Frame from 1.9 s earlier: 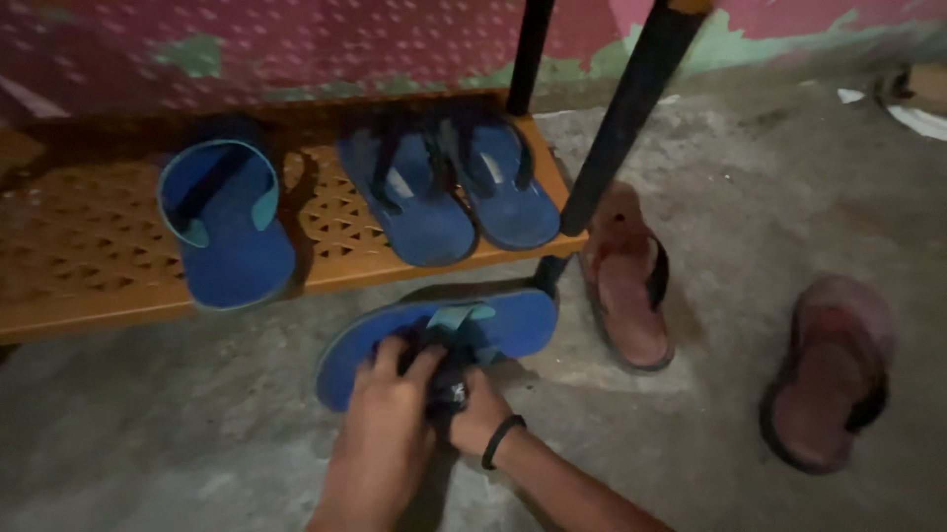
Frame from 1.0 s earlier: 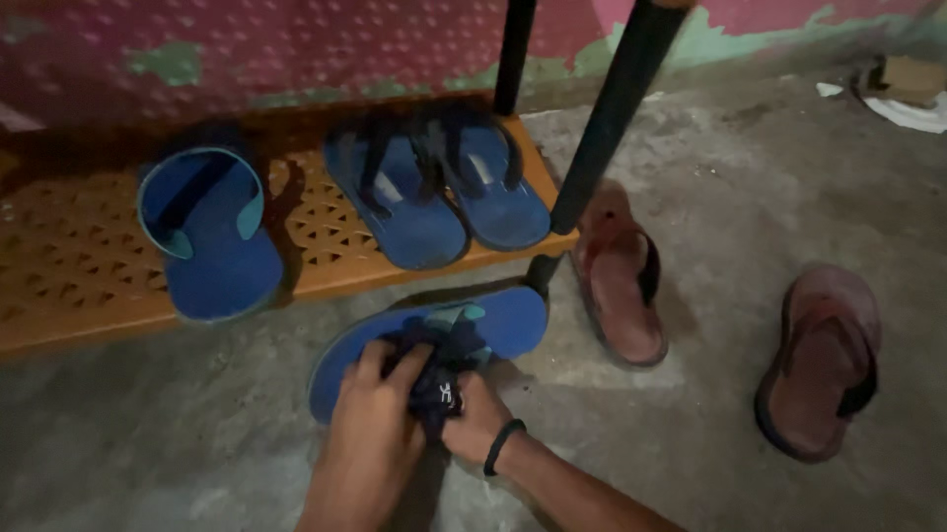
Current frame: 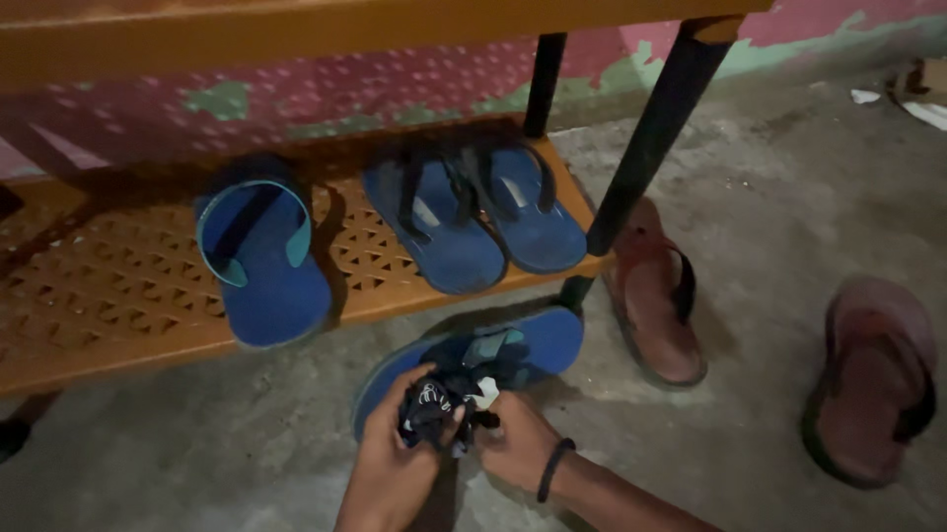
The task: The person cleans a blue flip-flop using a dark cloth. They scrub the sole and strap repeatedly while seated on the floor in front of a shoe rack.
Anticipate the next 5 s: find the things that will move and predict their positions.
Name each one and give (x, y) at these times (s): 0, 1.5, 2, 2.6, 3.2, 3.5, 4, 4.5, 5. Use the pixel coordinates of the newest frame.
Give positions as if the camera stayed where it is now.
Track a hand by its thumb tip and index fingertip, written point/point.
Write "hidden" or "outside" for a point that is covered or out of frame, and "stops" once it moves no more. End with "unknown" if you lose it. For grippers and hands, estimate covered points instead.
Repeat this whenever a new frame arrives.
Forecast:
blue flip-flop with teal strap: (466, 359) (447, 352) (444, 347) (437, 363) (448, 357) (480, 342) (474, 365) (374, 371) (369, 320)
dark cloth with white print: (441, 409) (486, 387) (446, 396) (490, 376) (389, 402) (407, 393) (396, 341) (222, 409) (195, 399)
left hand: (462, 413)/(446, 371) (466, 434)/(482, 343) (420, 443)/(432, 355) (471, 399)/(476, 341) (391, 437)/(366, 404) (383, 418)/(380, 369) (362, 353)/(367, 311) (231, 382)/(240, 357) (202, 365)/(240, 335)
right hand: (475, 429)/(460, 420) (496, 353)/(483, 345) (484, 344)/(473, 353) (504, 367)/(488, 357) (476, 344)/(463, 364) (493, 327)/(485, 349) (475, 353)/(471, 370) (333, 301)/(356, 325) (337, 284)/(343, 254)

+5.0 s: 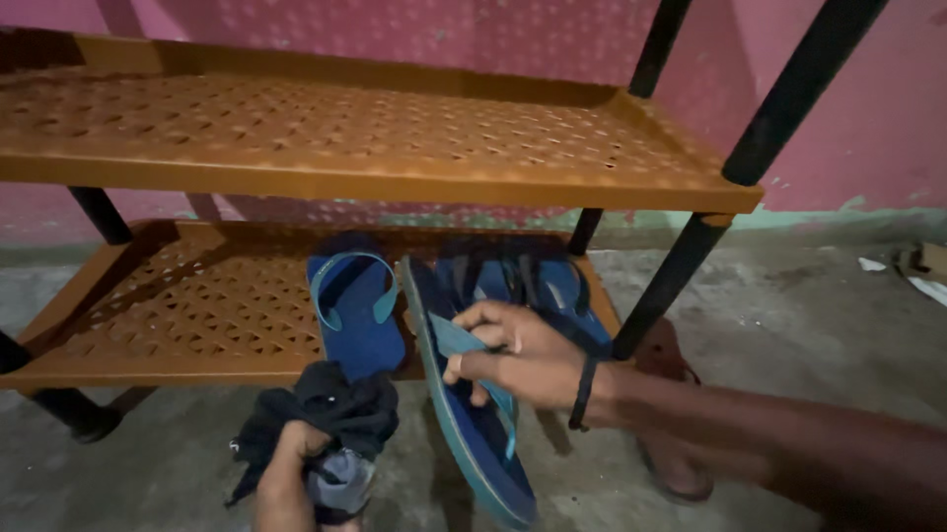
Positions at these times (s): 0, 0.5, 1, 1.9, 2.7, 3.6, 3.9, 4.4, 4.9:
blue flip-flop with teal strap: (462, 392) (421, 365) (423, 357) (458, 402) (465, 348) (500, 407) (515, 423) (519, 441) (481, 439)
dark cloth with white print: (323, 433) (313, 452) (347, 427) (376, 418) (401, 438) (417, 437) (370, 427) (437, 438) (410, 428)
left hand: (336, 407)/(357, 389) (314, 440)/(339, 415) (321, 404)/(325, 366) (404, 438)/(373, 383) (424, 452)/(393, 389) (424, 475)/(425, 395) (412, 432)/(369, 373) (454, 448)/(429, 405) (424, 443)/(395, 395)
right hand: (450, 361)/(446, 340) (418, 355)/(414, 307) (403, 381)/(414, 350) (430, 445)/(441, 384) (416, 409)/(443, 342) (482, 467)/(462, 382) (490, 435)/(495, 393) (486, 420)/(485, 375) (465, 421)/(473, 384)

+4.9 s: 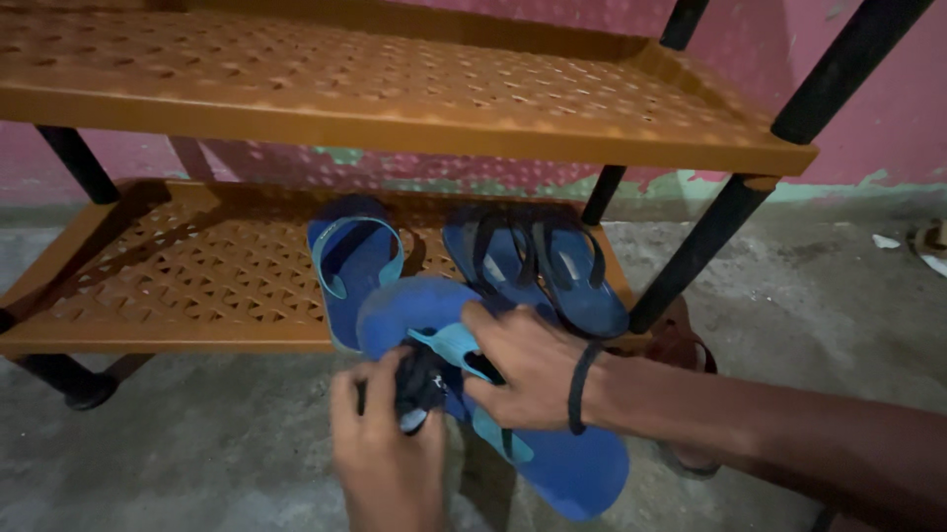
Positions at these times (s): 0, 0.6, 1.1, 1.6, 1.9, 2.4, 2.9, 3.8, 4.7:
blue flip-flop with teal strap: (493, 396) (538, 407) (530, 402) (541, 408) (543, 406) (546, 405) (549, 408) (546, 427) (549, 400)
dark cloth with white print: (417, 384) (461, 406) (430, 387) (425, 385) (478, 410) (474, 408) (443, 391) (434, 390) (500, 428)
left hand: (433, 399)/(402, 349) (473, 422)/(461, 375) (452, 407)/(419, 356) (444, 408)/(398, 349) (493, 422)/(469, 376) (487, 425)/(466, 374) (458, 406)/(434, 366) (446, 401)/(427, 360) (485, 454)/(504, 390)
right hand: (476, 378)/(485, 339) (499, 390)/(500, 338) (501, 392)/(505, 343) (510, 403)/(512, 348) (510, 397)/(512, 344) (518, 402)/(516, 348) (521, 406)/(521, 353) (506, 431)/(523, 353) (523, 399)/(516, 338)

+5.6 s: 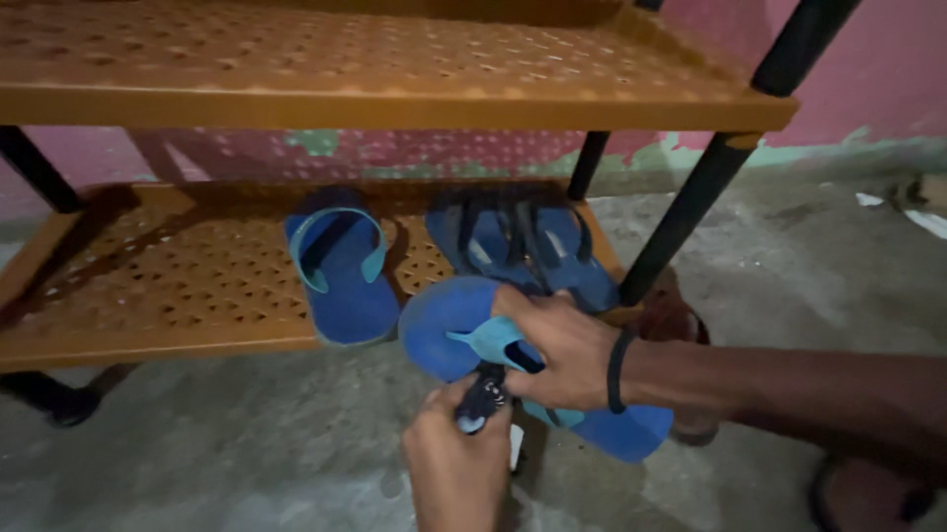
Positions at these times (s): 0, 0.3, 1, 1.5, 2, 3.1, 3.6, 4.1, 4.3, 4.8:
dark cloth with white print: (482, 399) (412, 376) (493, 397) (496, 405) (455, 396) (439, 380) (434, 372) (469, 391) (449, 381) (418, 365)
left hand: (498, 395)/(473, 370) (432, 387)/(403, 354) (503, 395)/(481, 370) (508, 399)/(487, 373) (474, 408)/(449, 367) (461, 385)/(429, 355) (452, 376)/(422, 352) (490, 387)/(458, 362) (465, 402)/(437, 348) (425, 403)/(396, 337)
right hand: (504, 377)/(490, 320) (515, 377)/(489, 313) (520, 382)/(512, 333) (523, 385)/(511, 336) (522, 385)/(512, 337) (510, 379)/(505, 328) (513, 382)/(507, 332) (512, 383)/(502, 332) (519, 383)/(507, 334) (520, 401)/(496, 353)

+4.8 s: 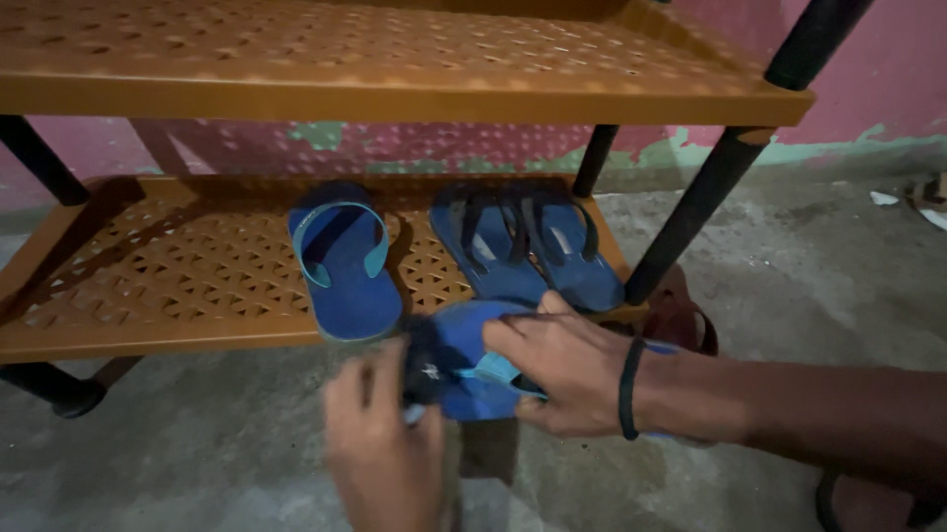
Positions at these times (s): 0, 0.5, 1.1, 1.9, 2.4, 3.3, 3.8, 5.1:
blue flip-flop with teal strap: (540, 369) (541, 358) (542, 378) (522, 375) (509, 375) (504, 379) (500, 371) (488, 373)
dark cloth with white print: (419, 369) (385, 372) (431, 373) (460, 376) (485, 385) (444, 389) (468, 385) (416, 371)
left hand: (425, 409)/(396, 341) (400, 394)/(364, 341) (456, 358)/(429, 328) (463, 400)/(449, 330) (497, 393)/(471, 341) (472, 383)/(446, 346) (489, 389)/(461, 341) (433, 366)/(412, 338)
right hand: (522, 407)/(499, 358) (521, 397)/(496, 346) (501, 352)/(504, 339) (501, 341)/(485, 324) (496, 347)/(483, 342) (500, 386)/(478, 362) (504, 382)/(471, 350) (498, 383)/(515, 365)

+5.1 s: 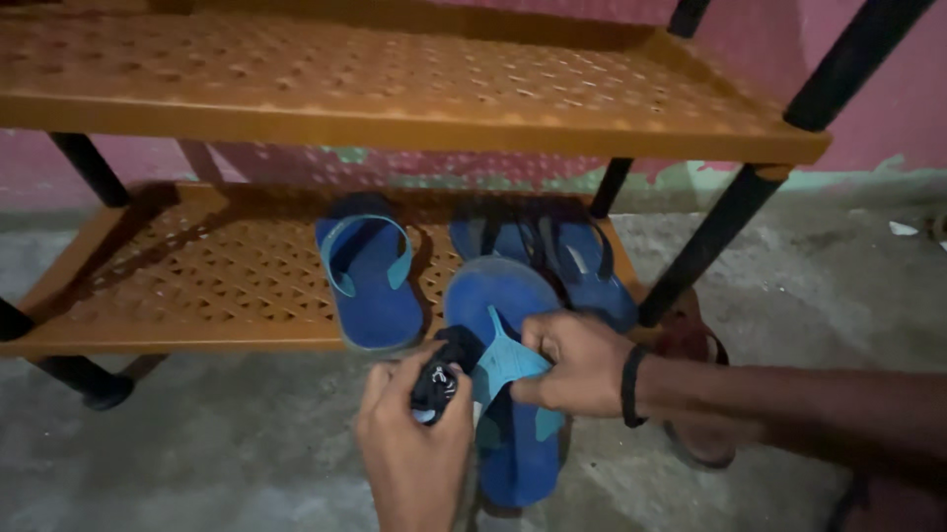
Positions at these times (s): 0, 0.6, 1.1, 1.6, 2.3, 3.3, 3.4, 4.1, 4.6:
blue flip-flop with teal strap: (507, 381) (509, 357) (528, 344) (535, 356) (533, 352) (526, 351) (529, 349) (522, 344) (517, 351)
dark cloth with white print: (441, 375) (445, 375) (457, 383) (461, 382) (504, 389) (461, 378) (498, 385) (468, 391) (475, 388)
left hand: (457, 371)/(438, 343) (460, 376)/(440, 339) (472, 380)/(450, 347) (475, 382)/(459, 354) (521, 390)/(505, 366) (479, 368)/(457, 351) (511, 386)/(494, 350) (479, 382)/(466, 364) (488, 388)/(473, 361)
right hand: (517, 391)/(534, 375) (501, 381)/(485, 358) (508, 388)/(498, 364) (508, 401)/(494, 396) (502, 400)/(483, 385) (502, 393)/(481, 372) (505, 395)/(479, 370) (505, 391)/(481, 372) (499, 393)/(473, 379)

